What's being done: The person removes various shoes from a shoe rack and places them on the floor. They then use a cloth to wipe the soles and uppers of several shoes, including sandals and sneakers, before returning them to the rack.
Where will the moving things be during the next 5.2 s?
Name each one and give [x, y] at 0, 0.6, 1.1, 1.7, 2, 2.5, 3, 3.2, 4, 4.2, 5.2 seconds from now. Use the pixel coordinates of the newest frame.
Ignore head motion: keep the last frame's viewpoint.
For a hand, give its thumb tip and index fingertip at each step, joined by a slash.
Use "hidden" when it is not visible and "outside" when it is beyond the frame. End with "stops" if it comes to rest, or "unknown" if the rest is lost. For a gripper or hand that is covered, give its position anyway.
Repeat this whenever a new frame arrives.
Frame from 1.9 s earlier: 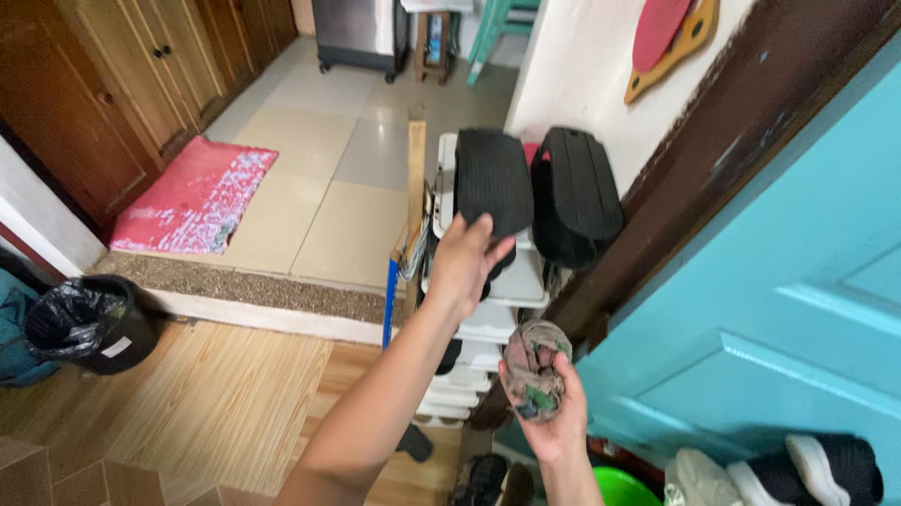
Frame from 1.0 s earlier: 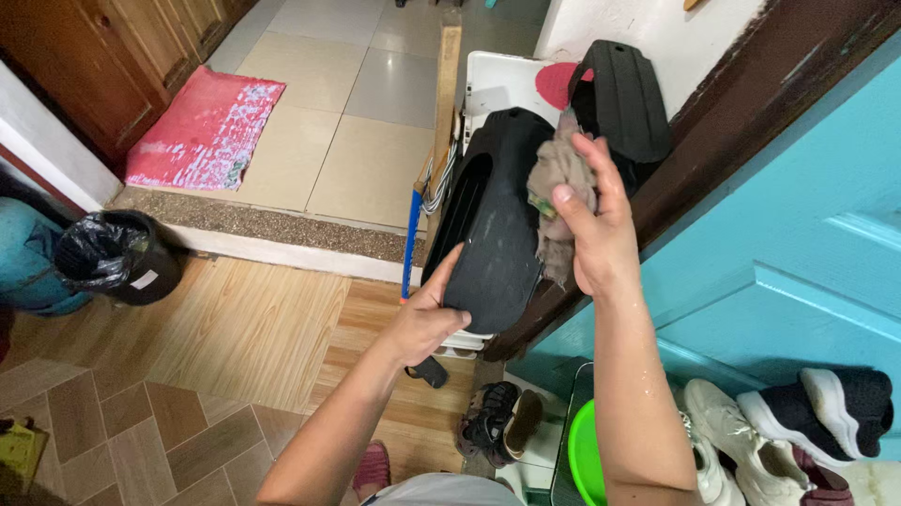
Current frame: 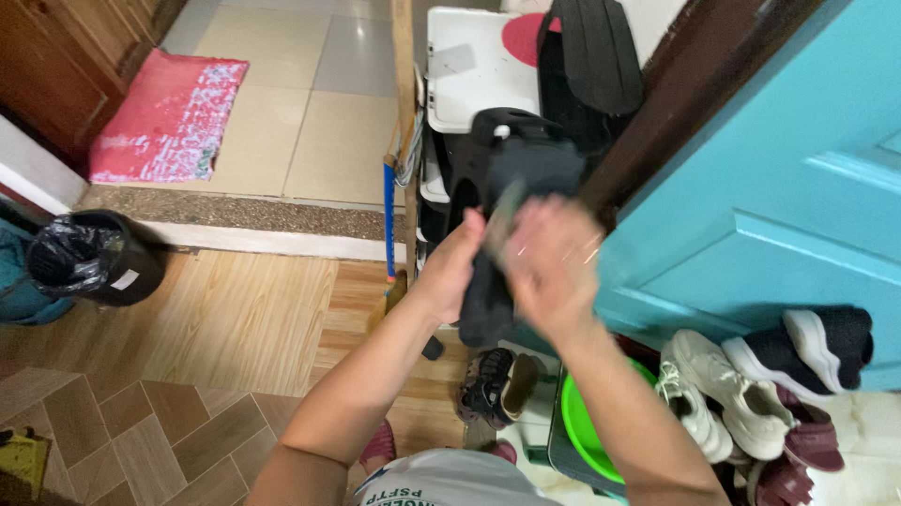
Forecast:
black plastic shoe stacker: [507, 197] [504, 258] [512, 225] [477, 220] [467, 230] [470, 219] [442, 219] [452, 237] [455, 245] [462, 244] [483, 254]
gray-brown cleaning cloth: [518, 232] [568, 204] [465, 267] [501, 261] [526, 248] [466, 268] [563, 252] [515, 236] [544, 322] [564, 306] [535, 271]
left hand: [471, 216]/[507, 214] [474, 209]/[458, 158] [431, 209]/[425, 164] [441, 231]/[432, 183] [432, 225]/[423, 181] [429, 229]/[424, 184] [360, 205]/[350, 164] [402, 227]/[393, 181] [387, 185]/[392, 154] [385, 191]/[391, 165] [459, 241]/[457, 237]
right hand: [508, 248]/[514, 235] [546, 225]/[583, 178] [472, 302]/[489, 271] [484, 269]/[517, 258] [501, 262]/[533, 239] [440, 300]/[454, 278] [553, 259]/[569, 244] [508, 266]/[545, 218] [524, 332]/[549, 287] [544, 316]/[565, 278] [488, 274]/[541, 243]

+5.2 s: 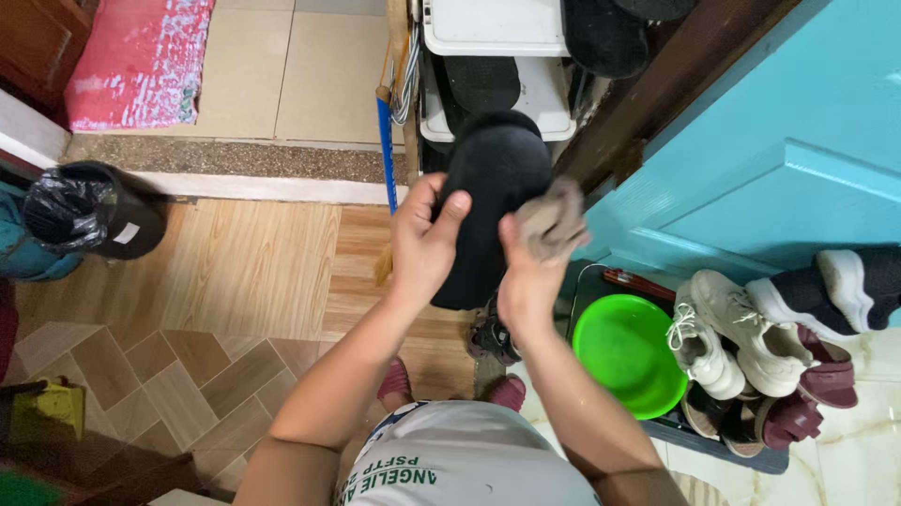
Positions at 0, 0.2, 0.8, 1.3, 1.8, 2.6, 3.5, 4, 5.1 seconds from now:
black plastic shoe stacker: [493, 204] [499, 204] [467, 160] [477, 142] [518, 190] [502, 135] [519, 186] [552, 199] [538, 191]
gray-brown cleaning cloth: [552, 221] [578, 221] [464, 282] [523, 243] [521, 243] [518, 243] [525, 230] [508, 251] [574, 213]
left hand: [465, 191]/[463, 186] [468, 188]/[472, 182] [428, 151]/[440, 150] [425, 127]/[440, 118] [469, 152]/[479, 135] [428, 219]/[388, 147] [455, 223]/[427, 159] [484, 227]/[458, 162] [491, 252]/[465, 190]
right hand: [499, 226]/[559, 188] [537, 227]/[599, 195] [475, 304]/[468, 271] [501, 258]/[539, 216] [539, 205]/[569, 162] [541, 232]/[560, 194] [557, 242]/[529, 229] [507, 259]/[494, 246] [611, 183]/[592, 162]

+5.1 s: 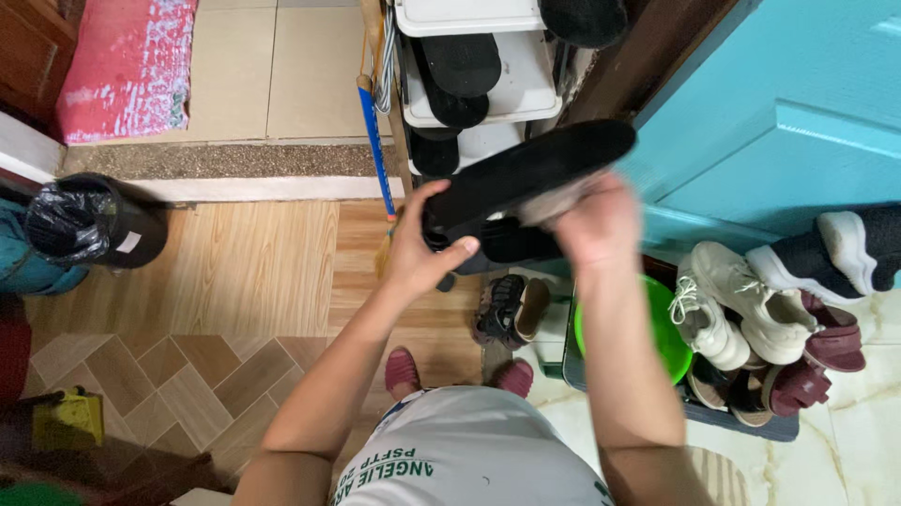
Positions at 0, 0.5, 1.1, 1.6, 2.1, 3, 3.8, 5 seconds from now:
black plastic shoe stacker: [518, 183] [512, 197] [524, 174] [531, 191] [520, 194] [544, 195] [516, 165] [398, 113]
gray-brown cleaning cloth: [558, 202] [570, 212] [493, 249] [511, 251] [497, 252] [539, 241] [534, 210] [427, 207]
left hand: [475, 247]/[445, 186] [465, 257]/[439, 196] [470, 242]/[432, 172] [451, 254]/[432, 171] [442, 242]/[426, 177] [466, 239]/[445, 166] [447, 216]/[421, 148] [356, 150]/[298, 89]
right hand: [591, 170]/[571, 151] [605, 185]/[595, 167] [487, 272]/[497, 209] [472, 283]/[496, 252] [482, 302]/[508, 229] [465, 317]/[470, 256] [428, 276]/[436, 223] [423, 227]/[423, 189]

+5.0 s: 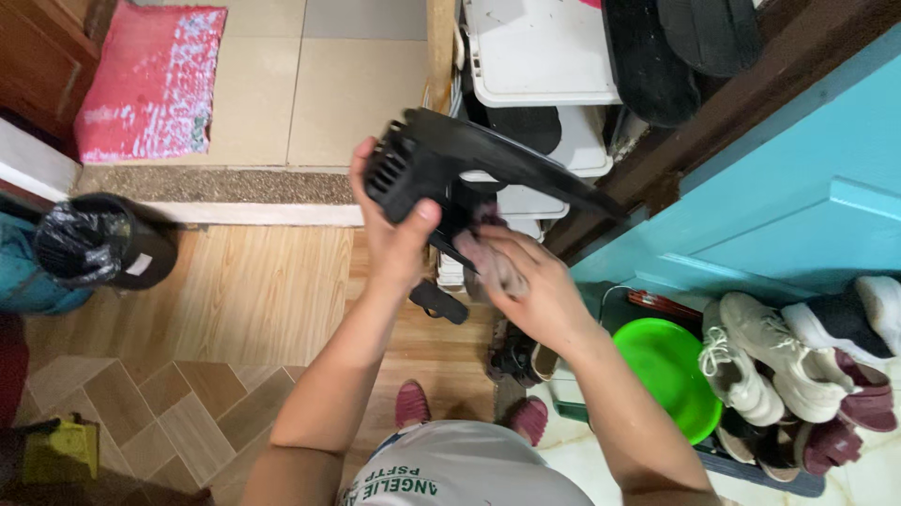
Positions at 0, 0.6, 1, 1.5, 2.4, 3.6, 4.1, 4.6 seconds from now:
black plastic shoe stacker: [472, 169] [438, 193] [496, 271] [564, 309] [703, 289] [713, 311] [668, 309] [665, 319]
gray-brown cleaning cloth: [490, 259] [615, 276] [641, 203] [637, 253] [775, 388] [799, 394] [752, 365] [759, 364]
left hand: [433, 207]/[370, 140] [392, 210]/[361, 122] [430, 193]/[452, 148] [557, 227]/[553, 216] [696, 308]/[713, 236] [698, 330]/[706, 271] [656, 330]/[649, 277] [672, 327]/[666, 285]
right hand: [485, 278]/[487, 241] [638, 253]/[637, 229] [672, 187]/[664, 149] [609, 285]/[624, 219] [842, 399]/[805, 372] [846, 398]/[810, 375] [767, 356]/[750, 346] [774, 353]/[755, 341]

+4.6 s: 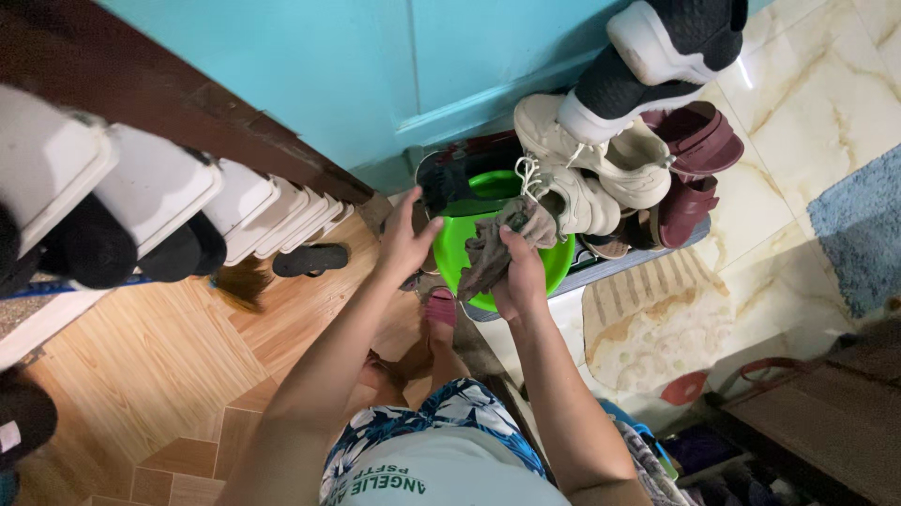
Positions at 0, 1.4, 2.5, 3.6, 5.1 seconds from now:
gray-brown cleaning cloth: [501, 245] [89, 224] [252, 353] outside outside
left hand: [443, 225]/[415, 182] outside outside/[26, 390] outside/[40, 380] outside/[46, 362]
right hand: [507, 227]/[494, 216] [95, 199]/[39, 154] [244, 347]/[248, 288] outside outside

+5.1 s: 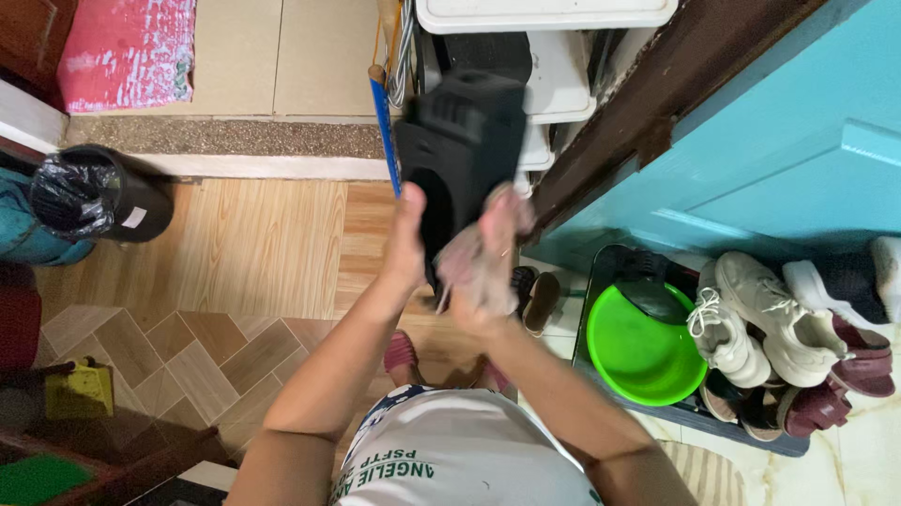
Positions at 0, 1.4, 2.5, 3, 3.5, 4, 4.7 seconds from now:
black plastic shoe stacker: [459, 169] [478, 211] [451, 181] [467, 188] [465, 191] [463, 197] [515, 225]
gray-brown cleaning cloth: [476, 259] [544, 223] [490, 275] [514, 257] [491, 272] [492, 251] [499, 329]
left hand: [408, 185]/[439, 175] [413, 196]/[455, 199] [391, 194]/[416, 175] [429, 216]/[435, 186] [413, 214]/[431, 184] [425, 220]/[426, 197] [459, 239]/[488, 216]
right hand: [462, 251]/[495, 210] [527, 211]/[515, 199] [504, 296]/[496, 262] [509, 239]/[516, 224] [491, 267]/[497, 280] [526, 236]/[514, 227] [464, 305]/[469, 250]

